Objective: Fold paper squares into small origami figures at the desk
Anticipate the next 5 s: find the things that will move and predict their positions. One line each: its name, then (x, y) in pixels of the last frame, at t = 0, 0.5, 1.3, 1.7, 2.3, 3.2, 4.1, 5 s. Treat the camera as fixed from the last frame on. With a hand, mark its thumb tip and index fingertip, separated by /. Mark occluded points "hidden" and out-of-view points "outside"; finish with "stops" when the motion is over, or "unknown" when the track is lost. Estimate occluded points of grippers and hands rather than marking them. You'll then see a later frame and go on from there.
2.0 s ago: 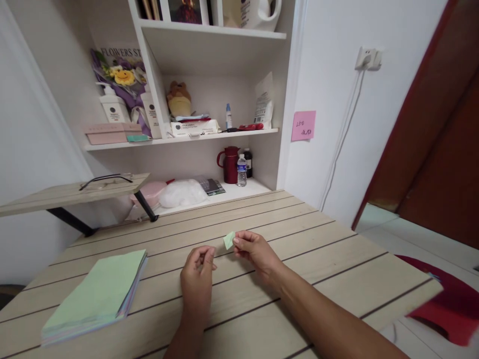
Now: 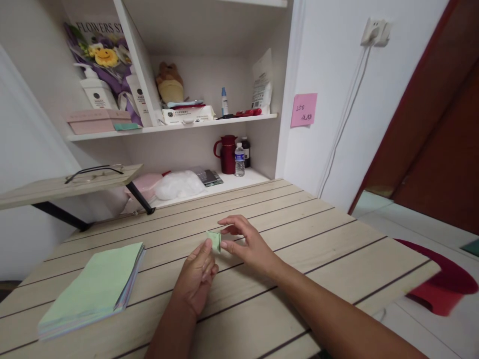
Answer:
small folded green paper: (214, 241) (219, 243) (223, 245) (221, 242) (221, 242) (222, 242) (226, 239) (215, 240)
left hand: (213, 241)/(214, 252) (216, 242)/(213, 260) (217, 241)/(218, 258) (215, 242)/(220, 253) (214, 240)/(217, 252) (217, 240)/(219, 252) (209, 237)/(200, 229) (211, 241)/(207, 239)
right hand: (222, 246)/(218, 226) (226, 248)/(217, 227) (230, 243)/(222, 234) (225, 248)/(217, 235) (223, 252)/(214, 238) (224, 242)/(220, 238) (227, 236)/(229, 235) (228, 234)/(228, 230)

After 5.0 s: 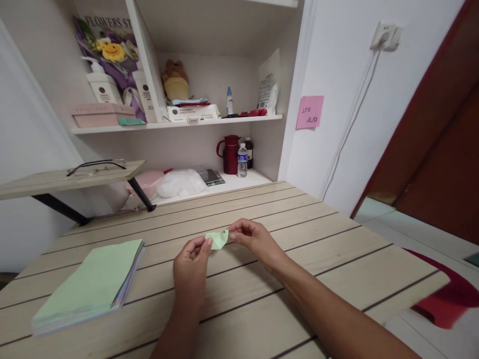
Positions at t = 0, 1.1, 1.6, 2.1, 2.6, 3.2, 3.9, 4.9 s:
small folded green paper: (217, 239) (222, 236) (227, 240) (224, 236) (223, 242) (226, 238) (219, 241) (223, 239)
left hand: (213, 240)/(208, 238) (216, 243)/(216, 244) (222, 249)/(226, 247) (219, 249)/(224, 244) (217, 241)/(218, 240) (209, 238)/(215, 245) (215, 239)/(219, 237) (217, 238)/(223, 236)
right hand: (231, 233)/(231, 229) (223, 239)/(231, 237) (232, 242)/(238, 241) (230, 242)/(223, 228) (226, 238)/(227, 242) (229, 236)/(231, 234) (227, 241)/(222, 241) (225, 238)/(227, 234)

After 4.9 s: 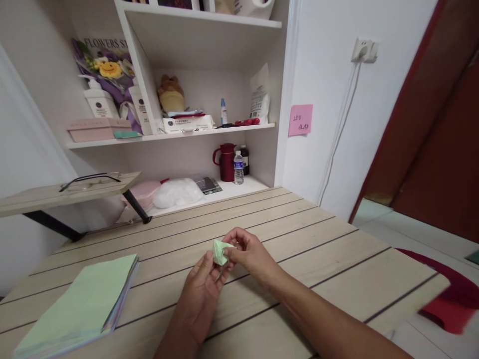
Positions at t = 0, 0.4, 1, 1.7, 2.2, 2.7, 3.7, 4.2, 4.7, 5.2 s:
small folded green paper: (220, 251) (220, 254) (219, 253) (219, 255) (219, 253) (222, 257) (235, 280) (237, 284) stops
left hand: (214, 251)/(220, 248) (217, 254)/(221, 250) (214, 252)/(220, 249) (215, 255)/(218, 256) (215, 253)/(219, 253) (219, 255)/(219, 256) (230, 280)/(227, 273) (229, 273)/(229, 279) (232, 276)/(230, 277) (226, 279)/(232, 279)
right hand: (221, 250)/(224, 246) (223, 252)/(222, 244) (223, 256)/(218, 249) (222, 258)/(224, 260) (222, 257)/(223, 254) (222, 255)/(226, 262) (229, 275)/(229, 272) (233, 278)/(232, 278) stops

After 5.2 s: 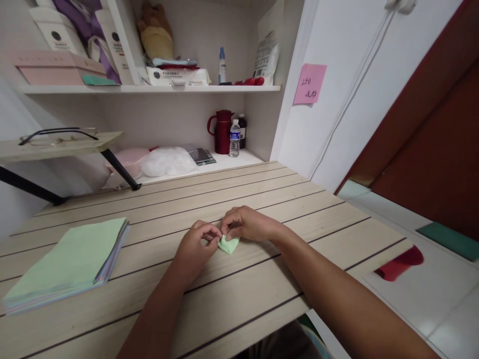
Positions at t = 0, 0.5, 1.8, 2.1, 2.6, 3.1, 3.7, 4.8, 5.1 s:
small folded green paper: (228, 243) (230, 242) (217, 232) (217, 232) (218, 233) (218, 230) (221, 235) (215, 230) (215, 228)
left hand: (216, 240)/(222, 240) (221, 238)/(220, 238) (208, 234)/(212, 233) (208, 234)/(212, 232) (210, 238)/(212, 234) (210, 237)/(212, 233) (212, 238)/(216, 234) (209, 239)/(211, 222) (210, 237)/(209, 232)
right hand: (226, 239)/(225, 239) (225, 239)/(224, 237) (222, 231)/(217, 227) (224, 232)/(213, 226) (219, 232)/(216, 230) (221, 234)/(216, 231) (226, 235)/(219, 232) (224, 230)/(223, 228) (227, 229)/(226, 226)

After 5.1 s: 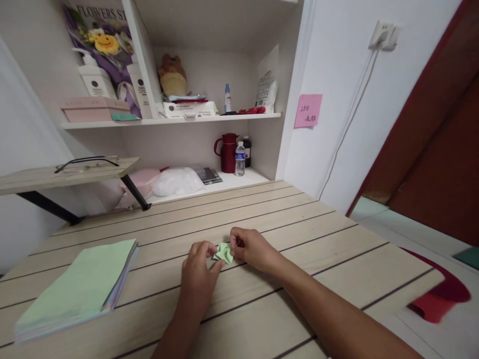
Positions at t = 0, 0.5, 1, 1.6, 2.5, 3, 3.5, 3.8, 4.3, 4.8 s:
small folded green paper: (223, 252) (228, 255) (224, 247) (223, 247) (220, 244) (221, 246) (216, 253) (221, 241) (220, 244) (205, 247)
left hand: (218, 262)/(217, 256) (220, 263)/(222, 256) (222, 254)/(215, 239) (222, 252)/(219, 242) (223, 245)/(220, 241) (220, 243)/(221, 239) (215, 239)/(218, 247) (219, 241)/(214, 237) (208, 234)/(209, 234) (204, 237)/(207, 247)
right hand: (235, 254)/(234, 250) (233, 258)/(225, 252) (229, 249)/(225, 234) (226, 244)/(225, 241) (223, 252)/(223, 235) (226, 250)/(223, 233) (224, 257)/(218, 247) (227, 246)/(223, 237) (225, 246)/(224, 234) (226, 231)/(221, 233)

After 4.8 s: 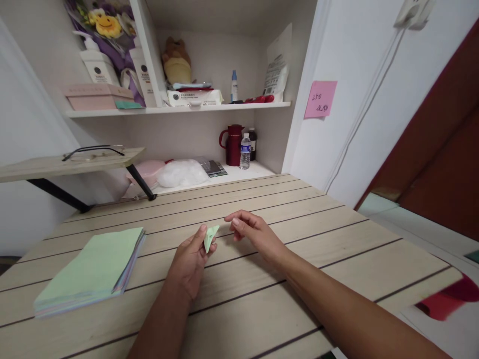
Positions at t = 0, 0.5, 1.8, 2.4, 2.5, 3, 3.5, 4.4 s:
small folded green paper: (210, 236) (218, 240) (228, 226) (225, 233) (227, 230) (226, 225) (221, 221) (224, 229)
left hand: (210, 226)/(213, 236) (218, 228)/(222, 234) (228, 234)/(223, 230) (214, 228)/(208, 229) (207, 228)/(201, 231) (229, 237)/(229, 236) (220, 229)/(215, 220) (218, 236)/(222, 230)
right hand: (232, 221)/(227, 223) (226, 244)/(217, 232) (230, 223)/(237, 224) (229, 234)/(233, 232) (232, 230)/(236, 227) (230, 231)/(235, 230) (223, 231)/(229, 233) (231, 224)/(226, 235)

